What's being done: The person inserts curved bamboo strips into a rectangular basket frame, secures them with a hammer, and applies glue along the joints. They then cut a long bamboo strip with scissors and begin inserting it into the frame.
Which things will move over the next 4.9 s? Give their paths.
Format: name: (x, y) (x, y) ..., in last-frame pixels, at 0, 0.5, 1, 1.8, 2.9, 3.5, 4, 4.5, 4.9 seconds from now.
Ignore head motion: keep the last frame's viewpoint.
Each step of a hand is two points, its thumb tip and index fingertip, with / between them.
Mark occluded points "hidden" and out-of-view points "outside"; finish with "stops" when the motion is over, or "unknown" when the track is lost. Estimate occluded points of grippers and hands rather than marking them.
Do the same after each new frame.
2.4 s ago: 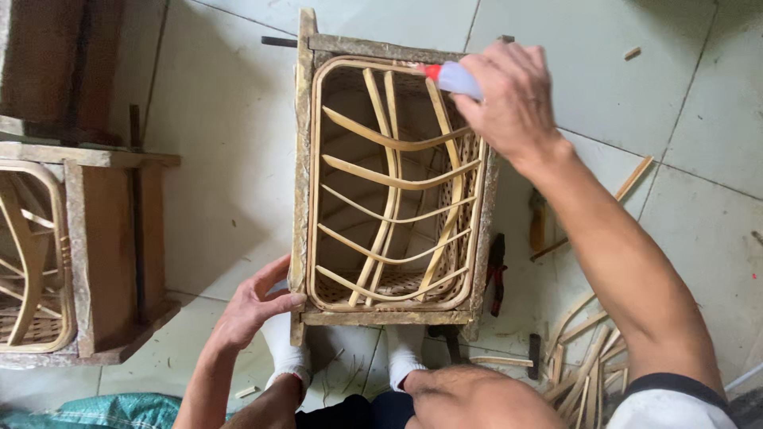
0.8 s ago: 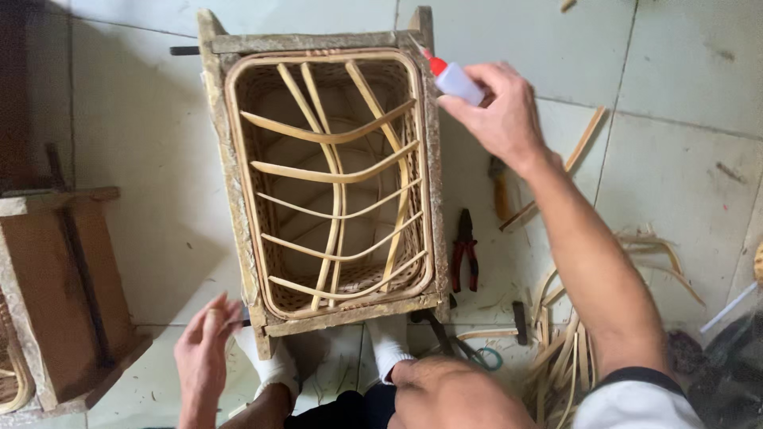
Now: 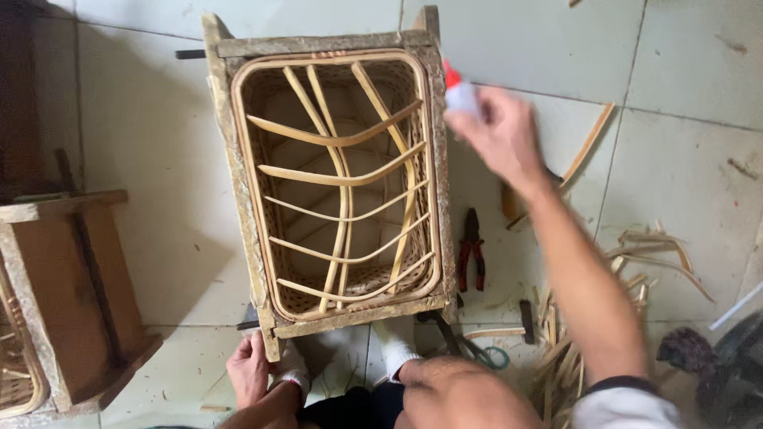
small glue bottle with red nozzle: (460, 95) (442, 140) (445, 191) (447, 247) (454, 330) (460, 300) (450, 304) (437, 306) (425, 304)
bamboo basket in wooden frame: (335, 185) (326, 188) (327, 180) (326, 177) (336, 188) (347, 211) (350, 209) (354, 205) (357, 201)
left hand: (257, 324)/(270, 336) (258, 323)/(267, 327) (260, 321)/(269, 325) (260, 322)/(269, 329) (260, 319)/(270, 329) (287, 314)/(271, 275) (289, 312)/(273, 271) (294, 311)/(275, 267) (296, 310)/(274, 263)
right hand: (450, 117)/(463, 104) (447, 134)/(439, 150) (448, 190)/(442, 203) (447, 251)/(444, 255) (449, 333)/(451, 334) (468, 309)/(464, 285) (460, 313)/(456, 291) (444, 314)/(439, 292) (434, 313)/(425, 292)

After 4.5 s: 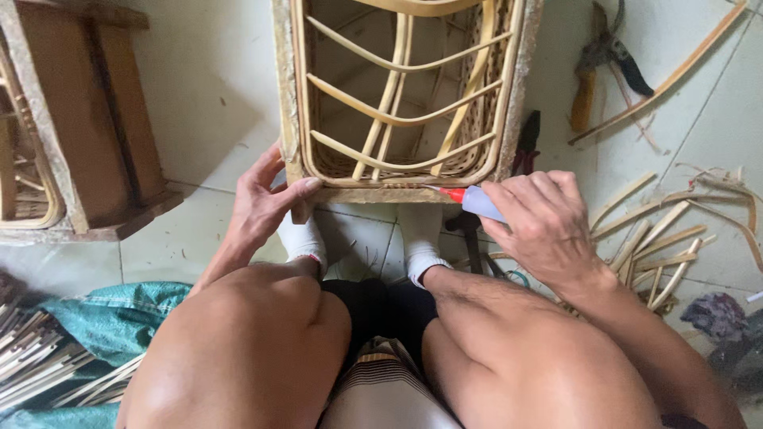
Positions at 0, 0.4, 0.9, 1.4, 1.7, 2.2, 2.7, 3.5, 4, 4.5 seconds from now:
small glue bottle with red nozzle: (479, 201) (468, 195) (448, 193) (421, 192) (398, 189) (383, 186) (336, 77) (304, 6) (312, 10) outside
bamboo basket in wooden frame: (403, 66) (408, 62) (414, 61) (421, 56) (425, 48) (431, 43) (432, 24) (435, 21) (436, 18) (432, 13)
left hand: (315, 184)/(299, 136) (318, 184)/(299, 131) (322, 182)/(298, 128) (326, 186)/(301, 128) (328, 184)/(301, 126) (319, 184)/(302, 127) (311, 154)/(305, 123) (313, 157)/(305, 126) stops
right hand: (484, 213)/(487, 184) (474, 208)/(471, 179) (456, 213)/(452, 180) (431, 205)/(427, 175) (411, 198)/(405, 174) (393, 197)/(389, 175) (348, 61)/(330, 45) outside outside outside

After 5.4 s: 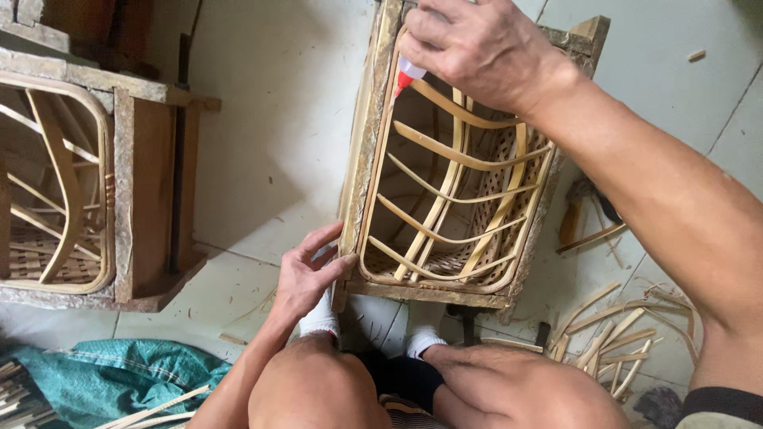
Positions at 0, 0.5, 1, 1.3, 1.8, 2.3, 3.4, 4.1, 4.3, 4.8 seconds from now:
small glue bottle with red nozzle: (410, 69) (410, 33) outside (504, 50) (488, 40) (521, 57) (577, 76) (593, 84) (585, 89) (583, 114)
bamboo basket in wooden frame: (463, 157) (457, 164) (454, 166) (454, 165) (453, 168) (448, 171) (441, 170) stops
left hand: (350, 259)/(342, 225) (348, 263)/(341, 227) (345, 263)/(341, 222) (340, 144)/(337, 120) (362, 121)/(355, 92) (355, 122)/(346, 93) (349, 121)/(333, 87) (355, 130)/(337, 87) stops
right hand: (431, 42)/(427, 41) outside/(427, 0) outside (494, 72)/(512, 36) (498, 56)/(508, 31) (527, 62)/(539, 50) (584, 87)/(597, 69) (594, 94)/(610, 82) (590, 96)/(605, 87) (572, 126)/(595, 109)

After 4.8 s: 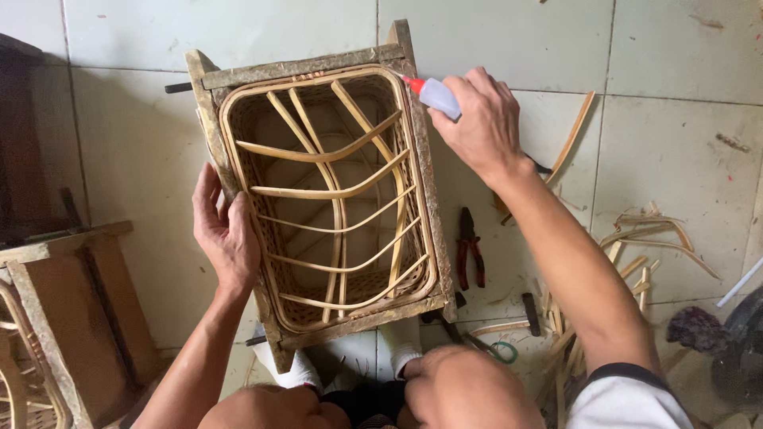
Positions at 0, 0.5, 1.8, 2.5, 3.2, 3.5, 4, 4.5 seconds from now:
small glue bottle with red nozzle: (438, 97) (438, 148) (451, 232) (452, 287) (463, 303) (465, 304) (453, 307) (433, 309)
bamboo basket in wooden frame: (327, 200) (326, 198) (329, 196) (332, 199) (342, 218) (344, 215) (347, 212) (350, 210)
left hand: (239, 196)/(207, 167) (238, 194)/(206, 166) (238, 190)/(207, 161) (230, 217)/(229, 190) (311, 341)/(266, 295) (310, 339)/(266, 295) (312, 337)/(266, 295) (303, 328)/(280, 284)
right hand: (434, 110)/(445, 88) (434, 148)/(434, 154) (452, 234)/(445, 235) (453, 285)/(449, 293) (469, 314)/(468, 288) (473, 312)/(466, 290) (465, 315)/(456, 293) (443, 316)/(434, 292)

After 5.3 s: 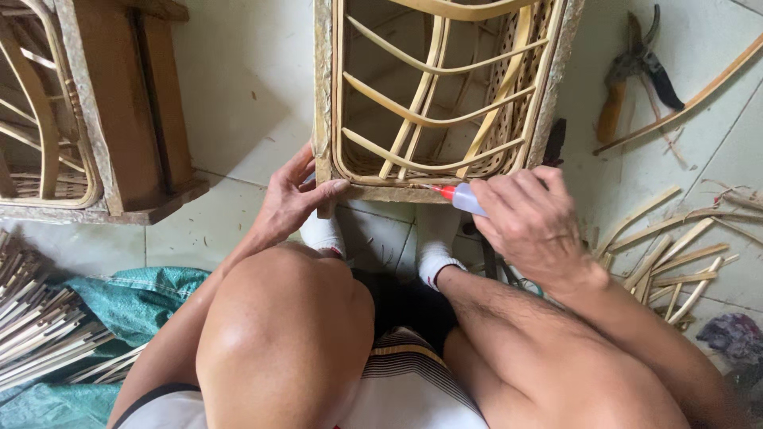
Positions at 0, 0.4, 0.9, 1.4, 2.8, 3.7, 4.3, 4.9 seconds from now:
small glue bottle with red nozzle: (466, 198) (448, 199) (414, 191) (597, 179) (612, 208) stops
bamboo basket in wooden frame: (441, 66) (444, 64) (448, 58) (437, 23) (439, 21) outside (449, 2) (445, 13)
left hand: (344, 186)/(328, 132) (344, 186)/(329, 133) (343, 185)/(329, 132) (326, 149)/(316, 116) outside outside (316, 174)/(296, 131) (268, 56)/outside
right hand: (476, 213)/(477, 181) (457, 211)/(455, 179) (429, 208)/(425, 177) (572, 188)/(592, 169) (480, 227)/(526, 192) outside (622, 56)/(656, 33) (539, 96)/(543, 70)

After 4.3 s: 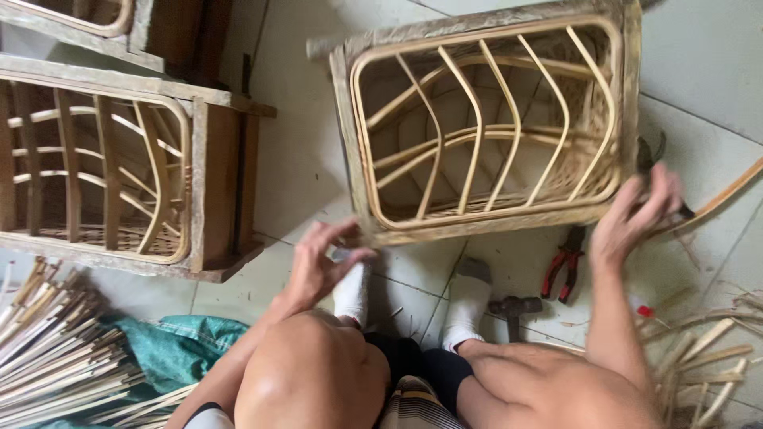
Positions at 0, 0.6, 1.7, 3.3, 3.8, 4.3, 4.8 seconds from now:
bamboo basket in wooden frame: (489, 125) (486, 138) (479, 144) (477, 101) stops
bamboo basket in wooden frame: (95, 169) (95, 169) (95, 169) (95, 169) (95, 169) (73, 161) (95, 154)
bamboo basket in wooden frame: (95, 24) (95, 24) (95, 24) (95, 24) (95, 24) (95, 24) outside
left hand: (367, 254)/(355, 217) (340, 157)/(321, 90) (372, 245)/(368, 220) (224, 336)/(213, 337) (123, 272)/(115, 264) (107, 212)/(93, 228) (131, 218)/(94, 232)
right hand: (636, 179)/(665, 163) (565, 210)/(567, 184) (545, 243)/(556, 210) unknown

